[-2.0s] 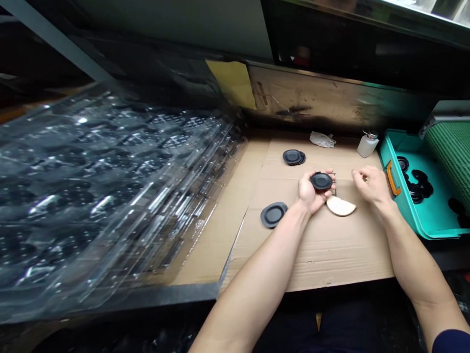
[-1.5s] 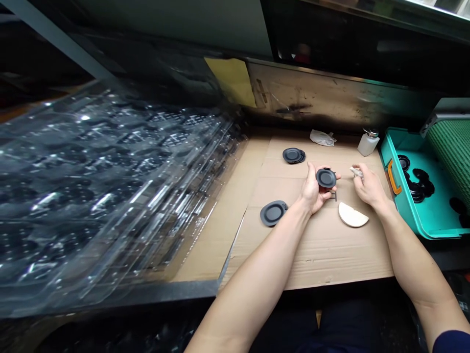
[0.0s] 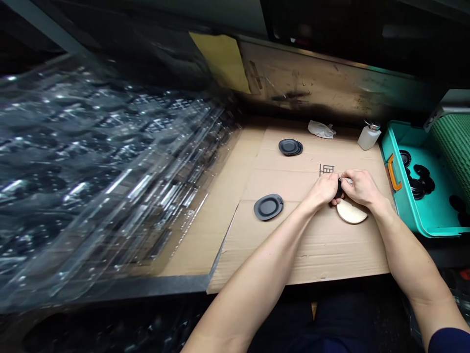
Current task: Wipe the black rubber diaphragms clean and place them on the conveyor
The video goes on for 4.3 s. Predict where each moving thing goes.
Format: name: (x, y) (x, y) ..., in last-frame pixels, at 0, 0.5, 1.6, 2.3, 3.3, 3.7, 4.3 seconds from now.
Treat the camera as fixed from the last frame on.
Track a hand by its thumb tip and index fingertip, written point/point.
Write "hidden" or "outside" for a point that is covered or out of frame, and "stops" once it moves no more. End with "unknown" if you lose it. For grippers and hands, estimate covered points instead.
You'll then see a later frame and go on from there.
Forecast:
black rubber diaphragm: (339, 188) (340, 189) (328, 177) (336, 184) (339, 189) (339, 192) (321, 174)
small twisted white cloth: (344, 179) (347, 182) (350, 175) (347, 179) (351, 181) (350, 184) (357, 175)
left hand: (339, 173)/(343, 187) (341, 173)/(343, 189) (325, 167)/(339, 173) (336, 161)/(343, 184) (348, 162)/(344, 185) (351, 166)/(345, 187) (308, 157)/(330, 170)
right hand: (345, 180)/(340, 182) (345, 182)/(342, 185) (345, 172)/(345, 176) (344, 181)/(342, 183) (349, 182)/(347, 189) (349, 183)/(347, 189) (356, 173)/(354, 174)

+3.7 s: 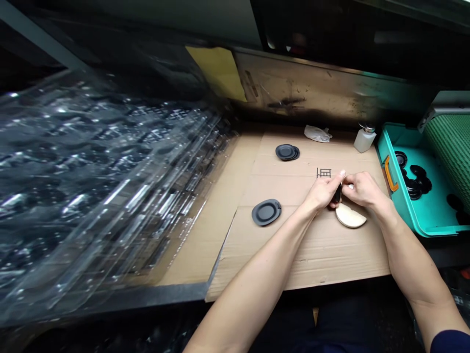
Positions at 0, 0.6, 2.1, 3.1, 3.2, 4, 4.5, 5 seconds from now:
black rubber diaphragm: (336, 194) (318, 177) hidden (270, 209) (270, 209) (265, 210) stops
black rubber diaphragm: hidden hidden hidden outside outside outside (326, 173) (329, 176)
small twisted white cloth: (348, 185) (355, 176) (355, 175) hidden hidden hidden hidden (348, 166)
left hand: (347, 167)/(342, 189) (305, 160)/(328, 173) unknown
right hand: (346, 185)/(345, 191) (354, 175)/(352, 175) (354, 175)/(354, 174) (352, 177)/(351, 175) (351, 177)/(350, 176) unknown

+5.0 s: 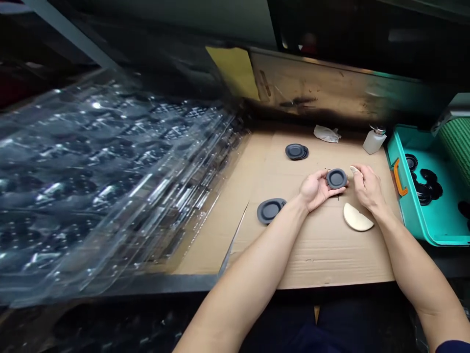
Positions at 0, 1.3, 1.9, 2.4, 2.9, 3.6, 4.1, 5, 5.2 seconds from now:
small twisted white cloth: (355, 170) (383, 128) (344, 176) (332, 180) (335, 180) (336, 179) (347, 187) (339, 182) (340, 189)
left hand: (328, 170)/(340, 170) (324, 159)/(342, 169) (320, 159)/(340, 168) (326, 161)/(336, 173) (329, 163)/(336, 176) (333, 164)/(341, 177) (334, 168)/(345, 178) (331, 165)/(339, 177) (330, 165)/(337, 178)
right hand: (356, 171)/(351, 167) (388, 128)/(383, 128) (339, 175)/(338, 176) (332, 184)/(326, 186) (335, 182)/(328, 184) (338, 181)/(331, 182) (342, 187)/(344, 189) (339, 184)/(335, 183) (340, 189)/(335, 187)

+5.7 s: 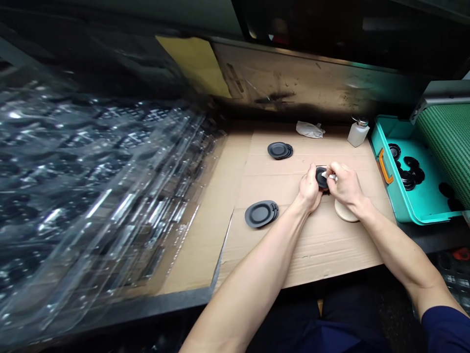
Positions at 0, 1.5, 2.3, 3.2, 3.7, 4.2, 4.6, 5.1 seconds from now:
small twisted white cloth: (329, 176) (352, 165) (349, 165) (338, 177) (335, 171) (333, 177) stops
left hand: (315, 161)/(322, 173) (303, 161)/(324, 166) (309, 167)/(319, 167) (310, 154)/(325, 168) (315, 164)/(327, 169) (318, 161)/(333, 180) (313, 161)/(330, 181) (318, 164)/(330, 185)
right hand: (328, 183)/(324, 183) (352, 165)/(352, 167) (350, 166)/(350, 167) (332, 169)/(331, 170) (332, 167)/(331, 168) (328, 174)/(326, 175) (329, 179)/(328, 180) (330, 179)/(327, 181)

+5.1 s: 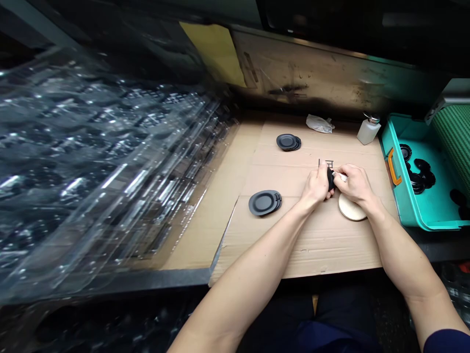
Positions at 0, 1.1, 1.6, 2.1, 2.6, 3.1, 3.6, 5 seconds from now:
black rubber diaphragm: (330, 179) (335, 183) (335, 184) (341, 188) (319, 168) (318, 168) (314, 158) (320, 167)
cream half-round sponge: (352, 208) (352, 208) (352, 208) (352, 208) (352, 208) (352, 208) (350, 213) (331, 159)
small twisted white cloth: (341, 176) (343, 177) (343, 176) (349, 177) (348, 174) (348, 174) (370, 176) (370, 176)
left hand: (325, 159)/(336, 181) (333, 167)/(338, 189) (334, 167)/(339, 189) (339, 173)/(344, 186) (311, 157)/(326, 160) (309, 155)/(326, 159) (303, 149)/(308, 143) (319, 160)/(332, 152)
right hand: (336, 175)/(334, 177) (341, 177)/(337, 181) (342, 178)/(338, 183) (348, 177)/(346, 180) (344, 172)/(343, 175) (344, 173)/(343, 175) (342, 213)/(350, 199) (327, 169)/(327, 161)

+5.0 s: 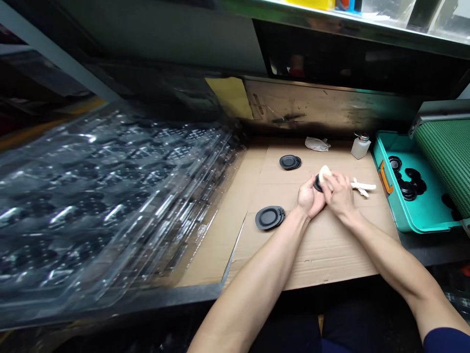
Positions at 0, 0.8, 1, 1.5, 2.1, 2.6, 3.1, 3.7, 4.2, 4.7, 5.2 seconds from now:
black rubber diaphragm: (318, 182) (323, 187) (318, 188) (326, 185) (330, 185) (302, 165) (281, 162) (292, 160) (321, 241) hidden hidden
stack of black rubber diaphragms: (290, 162) (290, 162) (290, 162) (290, 162) (290, 162) (290, 162) (290, 162) (295, 161) (361, 255) hidden hidden
cream half-round sponge: (325, 176) (328, 178) (324, 180) (339, 177) (342, 178) (338, 181) (334, 181) (332, 185) (339, 194) stops
orange air blow gun: hidden hidden hidden hidden hidden hidden hidden hidden outside (468, 270) outside
left hand: (316, 176)/(327, 168) (320, 176)/(330, 169) (318, 176)/(327, 170) (323, 175)/(328, 173) (345, 192)/(317, 166) (303, 162)/(304, 160) (293, 161)/(287, 156) (298, 173)/(301, 159) (324, 264)/(333, 221) (341, 315)/(341, 298) (324, 273)/(326, 273)
right hand: (324, 184)/(324, 176) (328, 182)/(330, 178) (325, 183)/(328, 179) (338, 179)/(339, 179) (335, 187)/(336, 182) (336, 184)/(335, 184) (335, 186)/(334, 185) (330, 189)/(335, 179) (362, 311)/(358, 297) (453, 265)/(453, 264) outside

